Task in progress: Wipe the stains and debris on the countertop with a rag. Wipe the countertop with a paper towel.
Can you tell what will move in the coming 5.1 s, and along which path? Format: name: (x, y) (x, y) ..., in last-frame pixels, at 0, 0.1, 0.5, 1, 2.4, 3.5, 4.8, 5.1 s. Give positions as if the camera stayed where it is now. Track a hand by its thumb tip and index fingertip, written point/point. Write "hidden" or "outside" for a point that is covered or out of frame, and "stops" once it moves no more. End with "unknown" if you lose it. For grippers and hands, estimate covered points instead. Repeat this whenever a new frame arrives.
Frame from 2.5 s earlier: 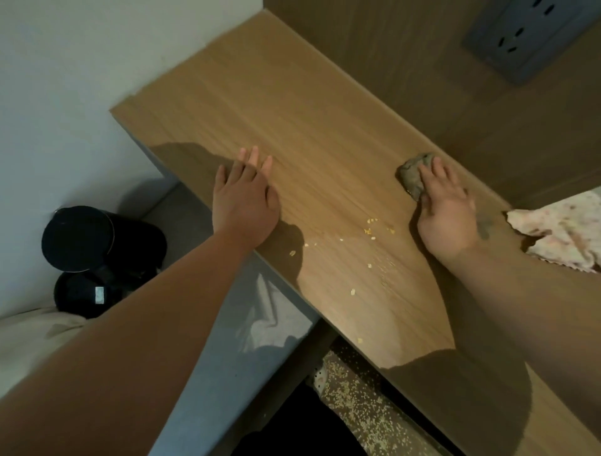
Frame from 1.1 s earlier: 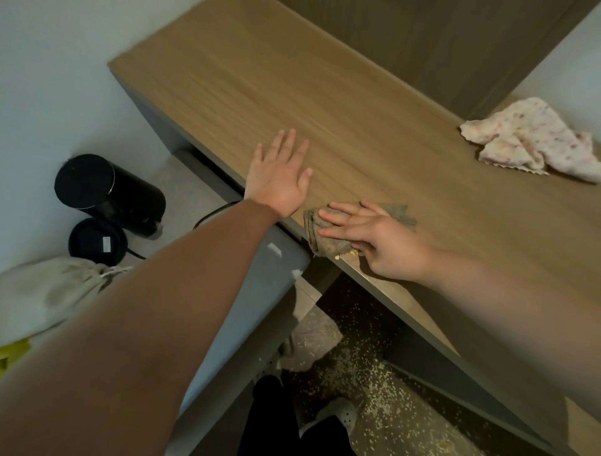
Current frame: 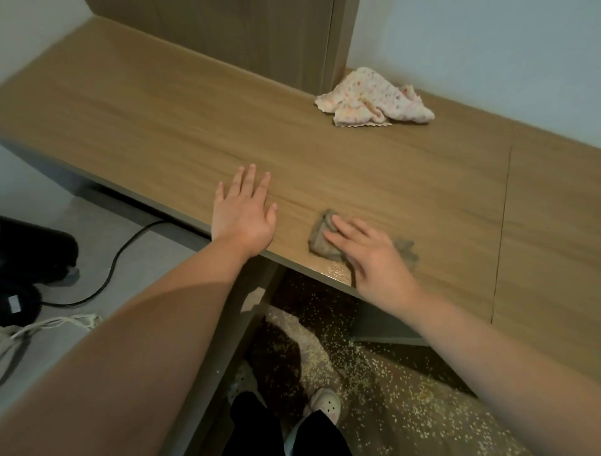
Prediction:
gray-brown rag: (343, 240) (337, 262) (406, 224) (372, 261) (390, 264) (407, 274) (81, 51) (76, 48)
left hand: (273, 199)/(265, 168) (273, 200)/(265, 168) (305, 203)/(302, 174) (303, 205)/(302, 176) (317, 210)/(314, 180) (339, 256)/(369, 213) (74, 59)/(82, 58) (69, 83)/(55, 64)
right hand: (349, 262)/(326, 227) (349, 288)/(315, 255) (414, 229)/(397, 192) (374, 277)/(357, 249) (406, 284)/(396, 242) (394, 254)/(397, 240) (82, 45)/(73, 30) (105, 72)/(105, 53)

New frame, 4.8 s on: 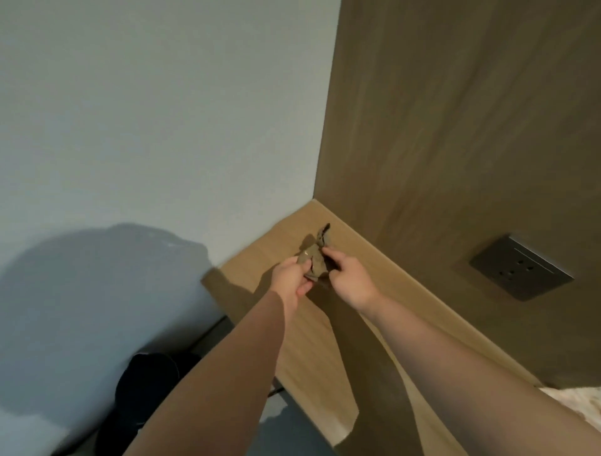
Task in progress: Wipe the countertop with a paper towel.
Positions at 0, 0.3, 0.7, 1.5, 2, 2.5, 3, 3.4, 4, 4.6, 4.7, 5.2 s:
gray-brown rag: (316, 258) (304, 243) stops
white cloth with colorful speckles: (578, 402) (578, 402) (578, 402) outside (516, 452) (496, 414) (432, 433) (436, 402) (402, 383) (397, 308) (369, 279) (388, 318)
left hand: (309, 266)/(311, 259) (292, 276)/(284, 251) (494, 376)/(506, 354) outside outside/(543, 438) (450, 415)/(473, 408) (383, 432)/(380, 392) outside/(419, 406) (332, 357)/(327, 326) (324, 328)/(310, 296) (324, 330)/(310, 297) (315, 330)/(309, 298)
right hand: (332, 275)/(322, 249) (331, 285)/(330, 258) (574, 429)/(555, 418) outside (584, 441)/outside outside (500, 413)/(504, 409) (507, 413)/(511, 415) (379, 387)/(389, 349) (377, 314)/(381, 285) (350, 286)/(354, 259) (374, 334)/(367, 300)

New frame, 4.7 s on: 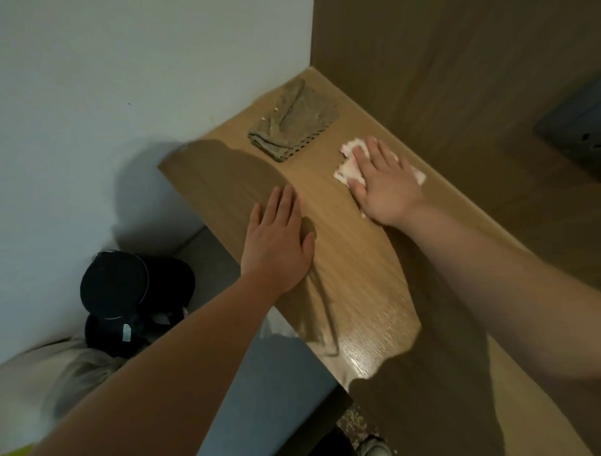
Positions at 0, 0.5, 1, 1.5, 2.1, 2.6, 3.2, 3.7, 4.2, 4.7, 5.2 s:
white cloth with colorful speckles: (376, 172) (394, 218) (403, 214) (253, 192) (249, 233) (335, 295) (543, 383) (477, 413) outside outside outside
left hand: (312, 225)/(296, 188) (301, 226)/(295, 188) (256, 209)/(247, 172) (204, 196)/(191, 165) (204, 193)/(193, 164) (251, 247)/(218, 218) (343, 340)/(311, 305) (342, 339)/(311, 303) (344, 340)/(321, 301) (428, 344)/(422, 299) (426, 342)/(422, 298)
right hand: (350, 176)/(358, 143) (375, 233)/(370, 194) (375, 206)/(405, 182) (229, 198)/(239, 161) (231, 246)/(233, 205) (317, 307)/(314, 256) (506, 368)/(532, 332) (444, 400)/(466, 352) outside/(435, 446) outside/(502, 434) outside/(584, 427)

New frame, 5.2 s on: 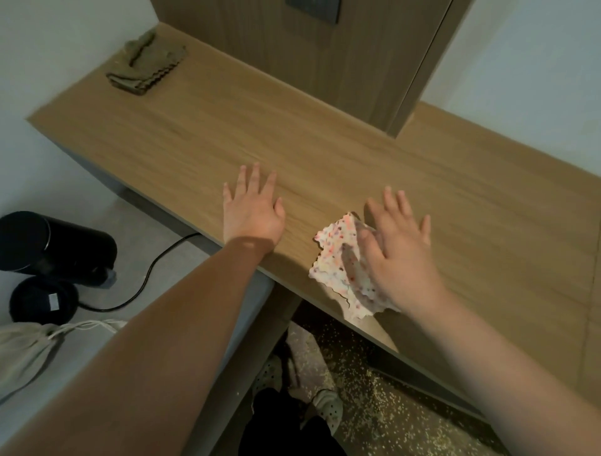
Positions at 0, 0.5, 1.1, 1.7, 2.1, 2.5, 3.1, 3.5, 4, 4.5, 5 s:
white cloth with colorful speckles: (352, 263) (349, 201) (346, 208) (310, 137) (339, 146) (343, 251) (377, 270) (401, 320) (431, 296) (444, 201) (457, 151)
left hand: (277, 194)/(270, 165) (278, 195)/(270, 164) (274, 197)/(268, 167) (277, 195)/(258, 165) (277, 196)/(260, 166) (277, 197)/(268, 168) (282, 201)/(280, 176) (320, 223)/(324, 195) (369, 180)/(360, 154) stops
right hand: (356, 230)/(365, 194) (329, 195)/(348, 167) (322, 218)/(321, 181) (293, 141)/(298, 115) (323, 150)/(323, 124) (332, 263)/(317, 231) (363, 282)/(347, 244) (386, 333)/(368, 293) (413, 306)/(398, 269) (423, 204)/(426, 175) (439, 154)/(447, 140)

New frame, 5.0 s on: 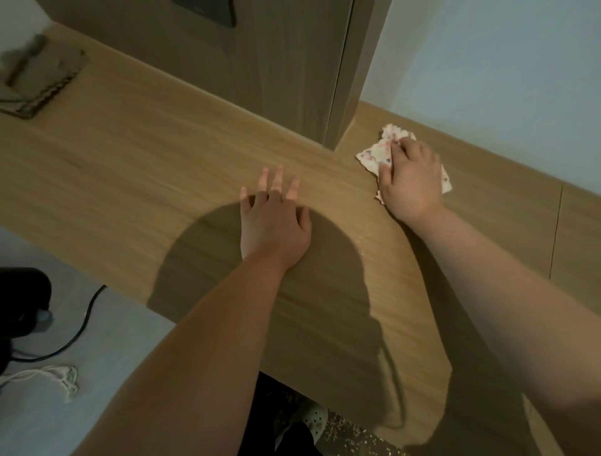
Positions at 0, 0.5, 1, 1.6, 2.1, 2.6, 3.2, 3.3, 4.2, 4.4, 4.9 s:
white cloth with colorful speckles: (402, 163) (425, 160) (418, 177) (388, 207) (361, 267) (330, 351) (457, 328) (472, 321) (493, 332) (487, 293) (447, 215)
left hand: (303, 205)/(293, 169) (304, 206)/(295, 172) (302, 206)/(294, 171) (301, 205)/(293, 171) (301, 207)/(295, 171) (302, 209)/(297, 172) (373, 260)/(384, 234) (383, 258)/(390, 227) (399, 262)/(390, 222) stops
right hand: (383, 165)/(394, 146) (408, 157)/(421, 131) (395, 173)/(407, 145) (366, 207)/(377, 176) (333, 274)/(343, 236) (307, 369)/(302, 321) (433, 332)/(425, 286) (447, 322)/(455, 276) (471, 345)/(448, 303) (460, 294)/(469, 253) (425, 221)/(429, 186)

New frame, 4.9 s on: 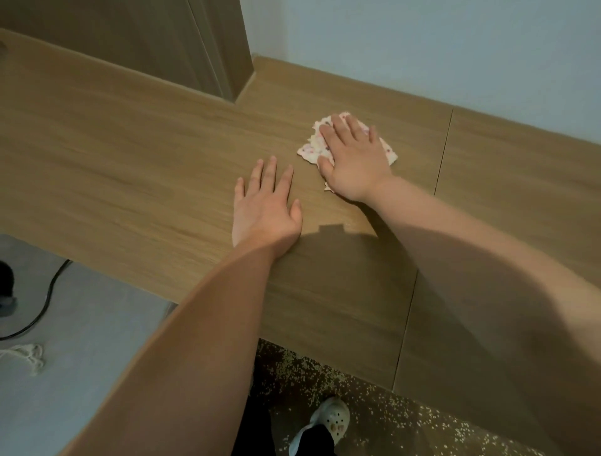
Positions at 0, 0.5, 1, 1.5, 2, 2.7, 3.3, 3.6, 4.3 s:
white cloth with colorful speckles: (344, 149) (397, 121) (364, 256) (347, 228) (362, 238) (392, 323) (447, 377) (470, 274) (471, 248)
left hand: (295, 195)/(287, 161) (296, 196)/(288, 159) (295, 196)/(288, 159) (292, 197)/(286, 158) (294, 200)/(288, 162) (302, 201)/(293, 173) (389, 226)/(379, 191) stops
right hand: (321, 157)/(326, 125) (375, 121)/(380, 98) (338, 270)/(334, 230) (319, 235)/(323, 196) (338, 238)/(352, 203) (361, 331)/(353, 284) (417, 401)/(401, 347) (440, 267)/(450, 225) (462, 225)/(463, 184)

